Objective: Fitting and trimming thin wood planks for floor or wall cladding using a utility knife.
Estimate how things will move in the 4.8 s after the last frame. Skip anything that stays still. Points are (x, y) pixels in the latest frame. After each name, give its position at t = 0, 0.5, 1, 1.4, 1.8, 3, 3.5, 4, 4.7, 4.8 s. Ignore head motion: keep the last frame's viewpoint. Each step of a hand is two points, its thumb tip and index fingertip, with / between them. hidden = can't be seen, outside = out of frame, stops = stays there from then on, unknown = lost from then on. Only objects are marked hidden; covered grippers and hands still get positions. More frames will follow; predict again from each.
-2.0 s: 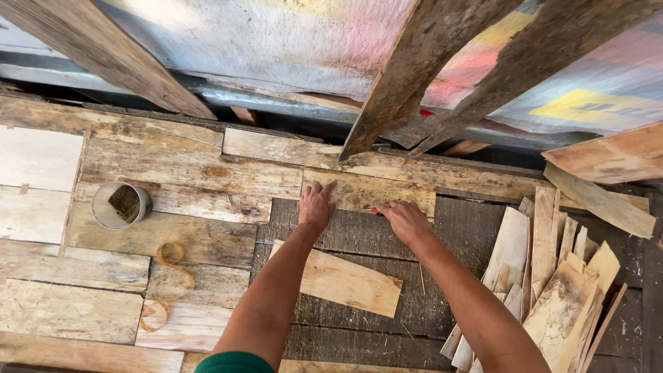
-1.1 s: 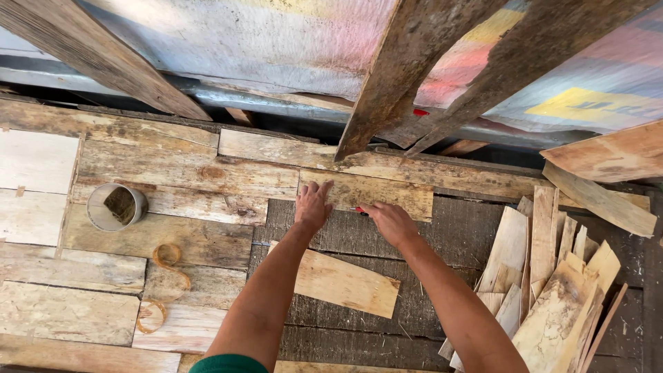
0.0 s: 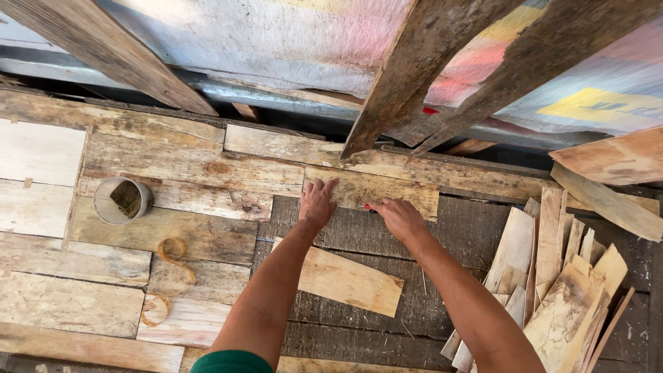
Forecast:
red utility knife: (370, 207) (384, 210) (394, 209) (404, 212) (417, 213) (450, 217) (464, 236) (423, 239) (440, 252) (440, 252)
left hand: (337, 205)/(336, 177) (338, 205)/(337, 177) (336, 204)/(337, 176) (336, 204)/(336, 177) (336, 203)/(336, 176) (335, 204)/(335, 176) (334, 205)/(335, 176) (336, 211)/(332, 200) (333, 217)/(330, 212) (336, 218)/(331, 207)
right hand: (390, 212)/(370, 203) (402, 214)/(382, 203) (414, 214)/(391, 203) (423, 216)/(401, 205) (432, 217)/(412, 206) (463, 222)/(441, 210) (455, 242)/(446, 231) (410, 236)/(410, 225) (370, 217)/(370, 215) (372, 216)/(372, 214)

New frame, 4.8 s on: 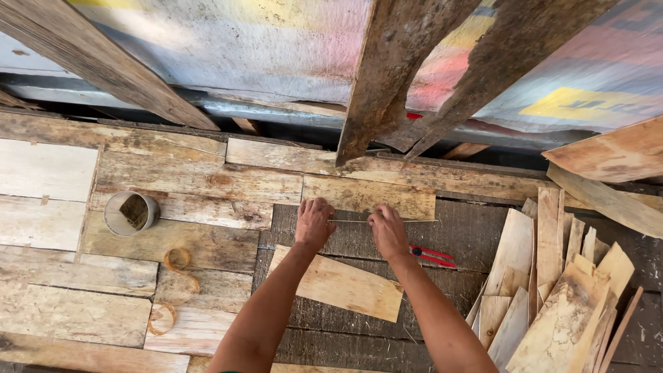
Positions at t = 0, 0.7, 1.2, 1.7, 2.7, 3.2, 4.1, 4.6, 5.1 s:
red utility knife: (430, 256) (430, 256) (430, 256) (427, 257) (414, 291) (419, 290) (408, 301) (416, 294) (427, 294)
pale smooth wood plank: (337, 283) (337, 283) (337, 283) (333, 284) (336, 274) (337, 285) (338, 245) (347, 245) (357, 248)
thin wood sliver: (365, 221) (404, 204) hidden hidden hidden hidden hidden hidden hidden
left hand: (336, 226)/(332, 216) (332, 200)/(331, 194) (320, 200)/(313, 184) (329, 266)/(325, 250) (323, 303)/(330, 252) (328, 300)/(324, 257) (338, 267)/(339, 265) (320, 261)/(327, 261) (288, 251)/(282, 245)
right hand: (371, 223)/(371, 222) (392, 202)/(388, 205) (395, 170)/(393, 163) (414, 251)/(416, 234) (402, 281)/(408, 279) (407, 279)/(409, 272) (395, 279)/(396, 280) (403, 274)/(404, 271) (413, 273)/(415, 272)

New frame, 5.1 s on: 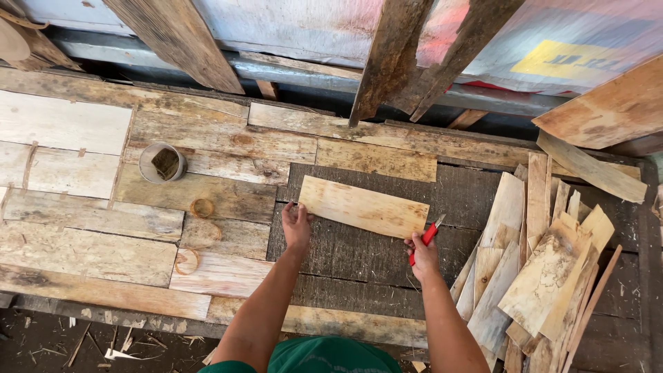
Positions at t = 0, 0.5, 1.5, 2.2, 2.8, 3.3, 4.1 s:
red utility knife: (427, 237) (434, 236) (424, 207) (431, 222) (421, 210) (427, 211) (426, 215)
pale smooth wood plank: (364, 207) (364, 217) (370, 263) (352, 199) (353, 193) (359, 197) (336, 226)
left hand: (302, 206)/(295, 203) (299, 202)/(302, 198) (353, 219)/(352, 217) (315, 204)/(315, 205) (315, 204)/(318, 205) (309, 204)/(313, 206) (318, 188)/(324, 186)
right hand: (414, 232)/(416, 232) (420, 232)/(421, 225) (410, 208)/(405, 204) (422, 217)/(414, 218) (409, 211)/(413, 207) (414, 213)/(418, 209) (418, 211)/(412, 210)

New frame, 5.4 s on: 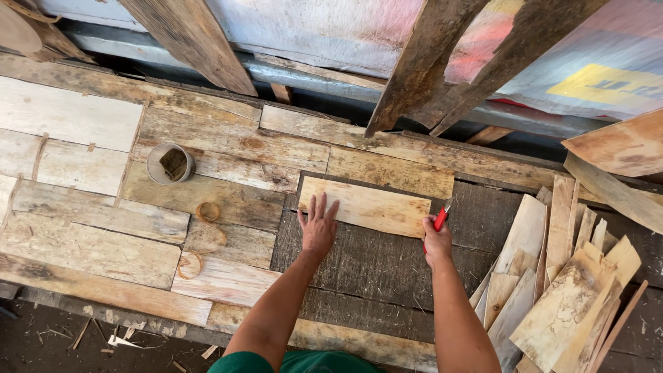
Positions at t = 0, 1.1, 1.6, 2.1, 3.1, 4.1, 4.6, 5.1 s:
red utility knife: (439, 221) (438, 220) (434, 218) (432, 217) (429, 217) (428, 215) (439, 236) (459, 199)
pale smooth wood plank: (365, 207) (364, 203) (361, 202) (360, 201) (360, 202) (361, 204) (367, 228) (374, 230)
left hand: (334, 221)/(337, 200) (333, 217)/(332, 196) (332, 216)/(332, 196) (331, 216)/(331, 196) (330, 217)/(331, 195) (333, 220)/(329, 198) (345, 213)/(336, 197) (354, 203)/(352, 180)
right hand: (425, 218)/(427, 216) (424, 219)/(428, 217) (423, 218)/(425, 215) (421, 217)/(423, 213) (419, 218)/(422, 214) (419, 215)/(422, 217) (429, 238)/(428, 240) (451, 198)/(454, 202)

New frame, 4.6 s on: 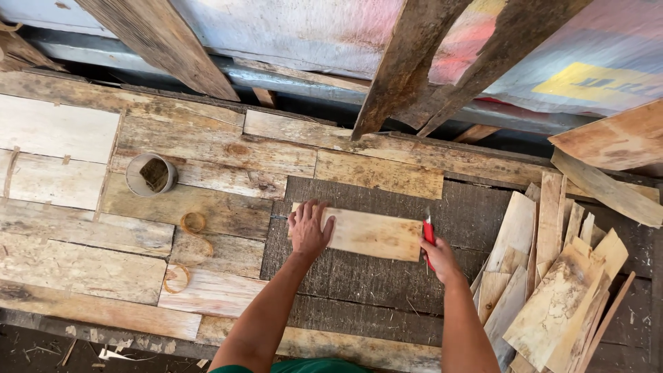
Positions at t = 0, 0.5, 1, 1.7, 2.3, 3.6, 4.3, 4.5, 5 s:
red utility knife: (429, 235) (447, 198) (460, 212) (439, 247) (436, 237) (440, 201) (437, 199) stops
dark-speckled yellowish wood plank: (379, 174) (379, 177) (385, 186) (351, 298) stops
pale smooth wood plank: (356, 232) (363, 234) (363, 234) (360, 234) (366, 219) (374, 179) stops
left hand: (333, 218)/(323, 202) (342, 207)/(339, 183) (339, 202)/(334, 189) (288, 233)/(282, 225) (306, 223)/(298, 211) (327, 205)/(324, 186) (327, 205)/(324, 186) (328, 205)/(325, 186) (336, 185)/(327, 183)
right hand: (419, 239)/(418, 240) (439, 198)/(442, 201) (446, 209)/(448, 208) (427, 246)/(430, 242) (423, 237)/(429, 230) (430, 201)/(438, 196) (425, 201)/(434, 200) stops

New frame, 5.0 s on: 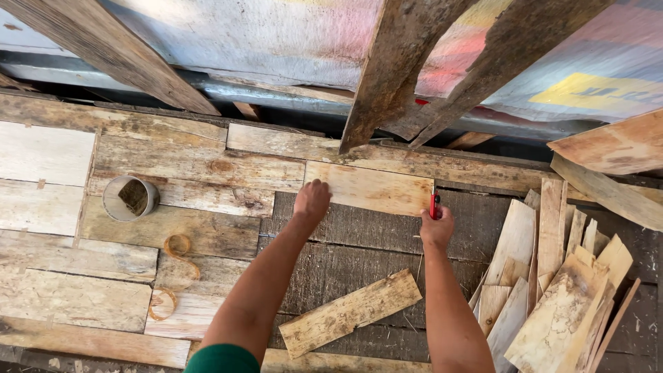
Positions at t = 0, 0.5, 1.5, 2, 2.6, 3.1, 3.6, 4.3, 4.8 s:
red utility knife: (434, 206) (440, 213) (324, 205) (320, 204) (318, 203) (317, 205) (321, 205) (340, 208) (359, 210)
right hand: (423, 207)/(433, 206) (427, 212)/(433, 212) (336, 210)/(326, 198) (335, 207)/(317, 195) (340, 206)/(314, 195) (343, 210)/(317, 194) (346, 211)/(325, 198) (363, 213)/(345, 201) (383, 214)/(364, 201)

